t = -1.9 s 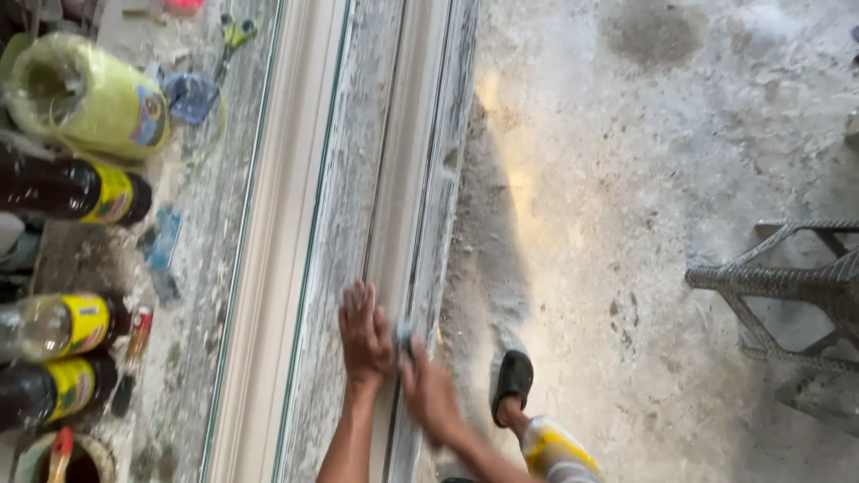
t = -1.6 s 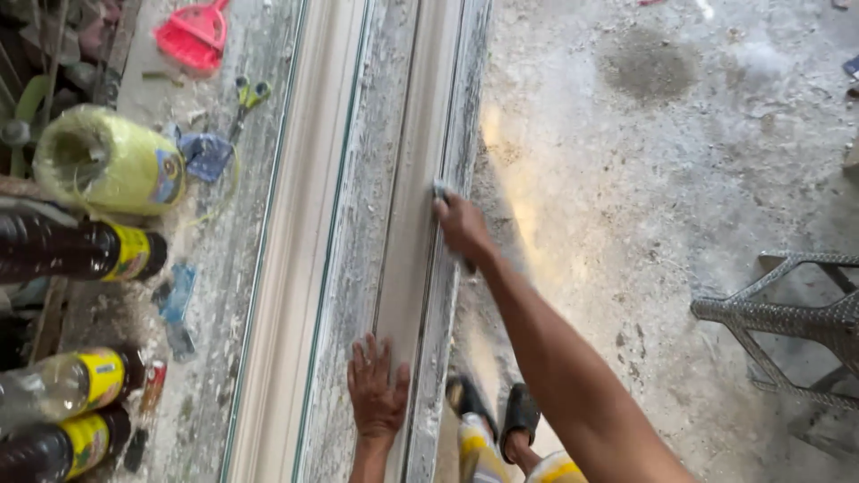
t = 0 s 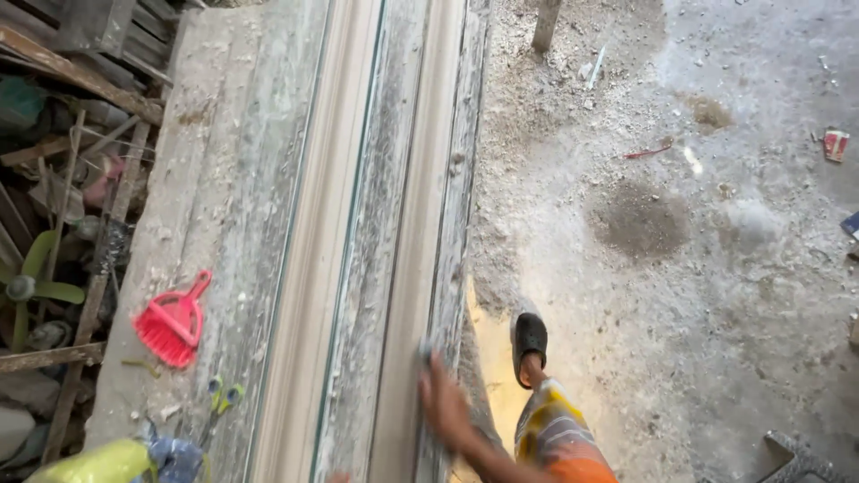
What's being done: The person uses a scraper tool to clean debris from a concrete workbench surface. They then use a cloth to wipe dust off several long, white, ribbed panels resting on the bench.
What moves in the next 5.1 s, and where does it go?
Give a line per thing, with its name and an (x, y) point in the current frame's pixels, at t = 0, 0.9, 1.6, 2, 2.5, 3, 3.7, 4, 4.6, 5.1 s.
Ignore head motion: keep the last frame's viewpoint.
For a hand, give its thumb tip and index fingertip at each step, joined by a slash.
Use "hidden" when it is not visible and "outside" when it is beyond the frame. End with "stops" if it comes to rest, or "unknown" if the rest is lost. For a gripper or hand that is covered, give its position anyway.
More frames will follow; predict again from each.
metal scraper with pale handle: (429, 369) (464, 100) (462, 70) (467, 43) (460, 81) (467, 50) (460, 194) (474, 181) (503, 157) outside
left hand: (355, 468)/(347, 450) (421, 210)/(408, 192) (421, 212)/(405, 193) (422, 216)/(407, 202) (422, 220)/(408, 205) (423, 226)/(410, 212) (420, 206)/(408, 190) (417, 209)/(409, 191) (415, 208)/(405, 191) (419, 225)/(407, 209)
right hand: (424, 377)/(434, 348) (458, 89)/(457, 89) (455, 56)/(452, 64) (458, 33)/(458, 38) (455, 73)/(458, 69) (460, 25)/(456, 44) (456, 186)/(451, 186) unknown

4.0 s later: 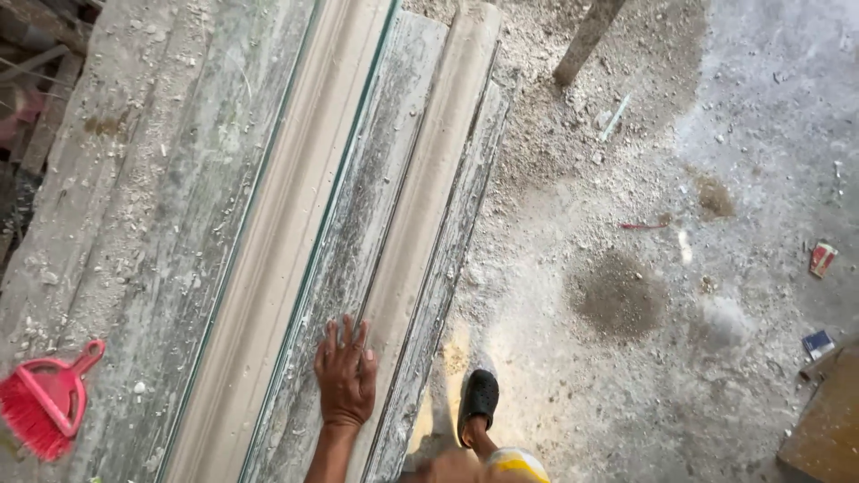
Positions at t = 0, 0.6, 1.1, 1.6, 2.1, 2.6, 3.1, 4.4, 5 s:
metal scraper with pale handle: (446, 328) (488, 303) (539, 76) (535, 59) (522, 81) (536, 94) (471, 132) (500, 39) (491, 120)
left hand: (369, 352)/(364, 320) (366, 354)/(359, 320) (370, 355)/(360, 326) (384, 307)/(363, 282) (416, 190)/(371, 172) (458, 160)/(403, 154) (442, 158)/(401, 157) (416, 172)/(403, 168) (413, 153)/(406, 164)

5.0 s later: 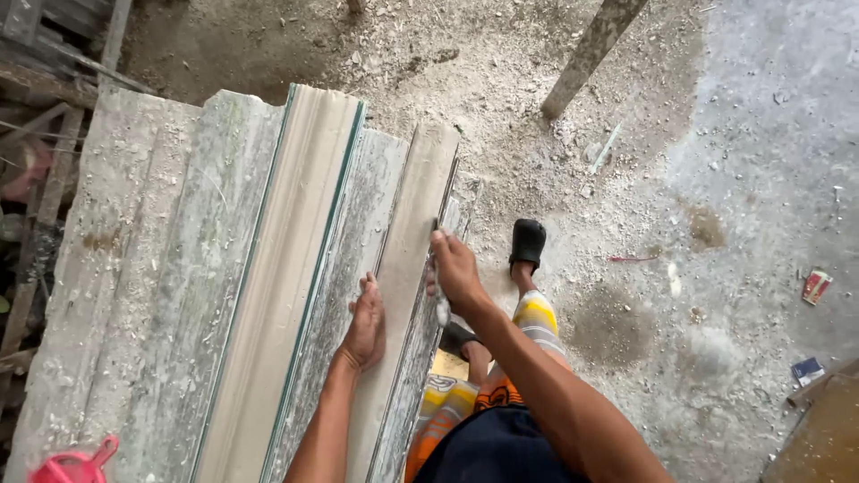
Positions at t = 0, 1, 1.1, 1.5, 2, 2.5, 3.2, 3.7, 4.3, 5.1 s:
metal scraper with pale handle: (438, 262) (419, 297) (432, 239) (442, 202) (495, 159) (490, 127) (404, 55) (376, 227) (388, 201) (361, 289)
left hand: (369, 288)/(370, 278) (359, 278)/(372, 273) (364, 280)/(374, 277) (379, 275)/(368, 275) (441, 167)/(389, 138) (457, 146)/(408, 127) (419, 184)/(366, 202) (385, 359)/(382, 422) (399, 351)/(390, 416) (406, 343)/(372, 407)
right hand: (436, 237)/(430, 250) (407, 285)/(422, 271) (425, 222)/(431, 214) (434, 182)/(441, 179) (483, 135)/(481, 132) (478, 111)/(471, 118) (415, 55)/(410, 68) (386, 235)/(377, 232) (392, 192)/(394, 178) (370, 290)/(363, 288)

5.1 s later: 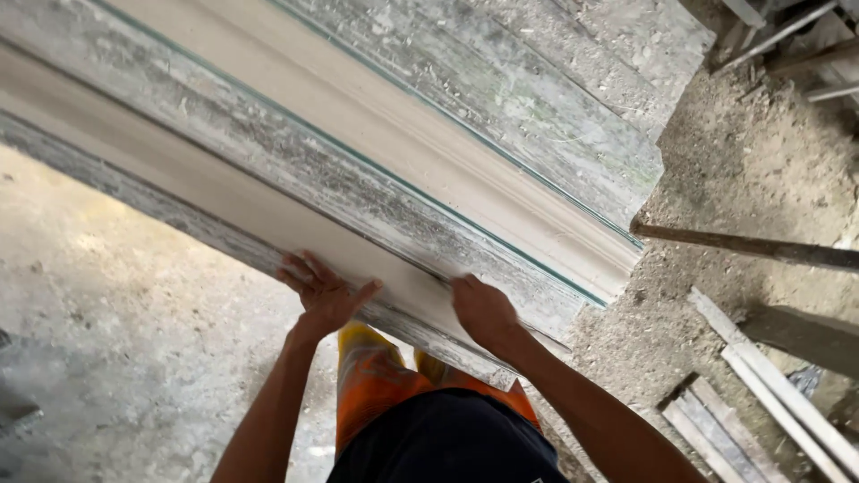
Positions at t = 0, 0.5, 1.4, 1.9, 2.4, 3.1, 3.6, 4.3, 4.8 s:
metal scraper with pale handle: (459, 288) (524, 313) (434, 288) (246, 169) (412, 256) (502, 308) (426, 278) (462, 298) (78, 86)
left hand: (379, 295)/(325, 259) (378, 290)/(302, 258) (375, 290)/(302, 255) (374, 292)/(309, 256) (377, 295)/(312, 257) (334, 271)/(261, 248) (254, 202)/(190, 212) (143, 149)/(76, 172) (149, 155)/(100, 174)
right hand: (458, 301)/(459, 288) (525, 320)/(520, 312) (436, 301)/(425, 277) (245, 173)/(264, 177) (407, 262)/(416, 261) (495, 313)/(487, 289) (423, 284)/(419, 265) (452, 301)/(449, 282) (71, 96)/(92, 96)

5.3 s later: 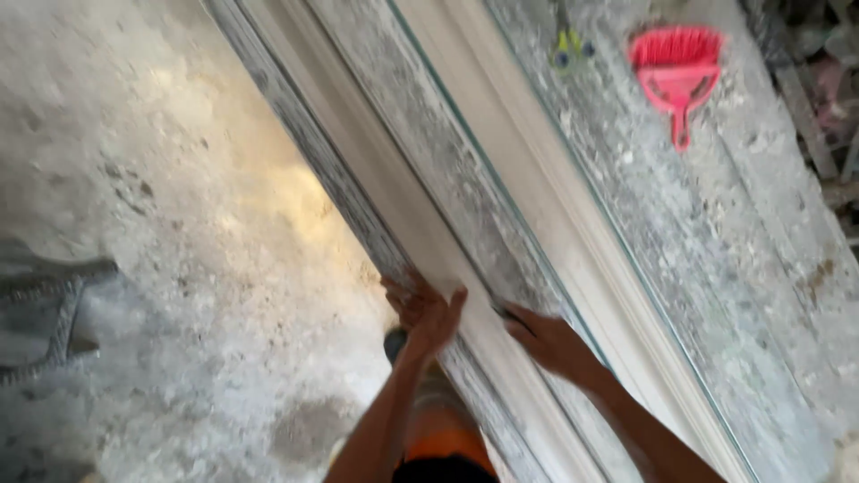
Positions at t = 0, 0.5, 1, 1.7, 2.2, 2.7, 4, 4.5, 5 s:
metal scraper with pale handle: (513, 317) (463, 223) outside (343, 31) (358, 54) outside outside outside outside
left hand: (462, 291)/(401, 269) (409, 245)/(348, 228) outside outside outside outside outside unknown
right hand: (507, 320)/(504, 302) (451, 227)/(448, 214) outside (327, 24)/(339, 25) (343, 48)/(352, 53) outside outside outside unknown

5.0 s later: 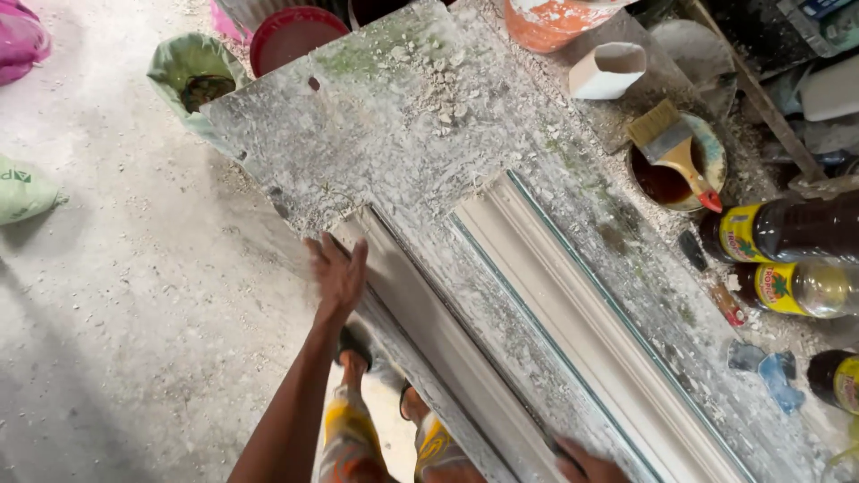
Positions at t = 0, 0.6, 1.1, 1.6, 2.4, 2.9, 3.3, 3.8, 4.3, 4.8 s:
metal scraper with pale handle: (405, 240) (407, 226) (418, 242) (433, 261) (385, 205) (496, 360) outside outside outside outside
left hand: (365, 252)/(322, 239) (375, 262)/(337, 247) (377, 248)/(329, 245) (380, 252)/(329, 244) (383, 256)/(329, 241) (367, 252)/(322, 244) (479, 397)/(432, 369) outside outside outside

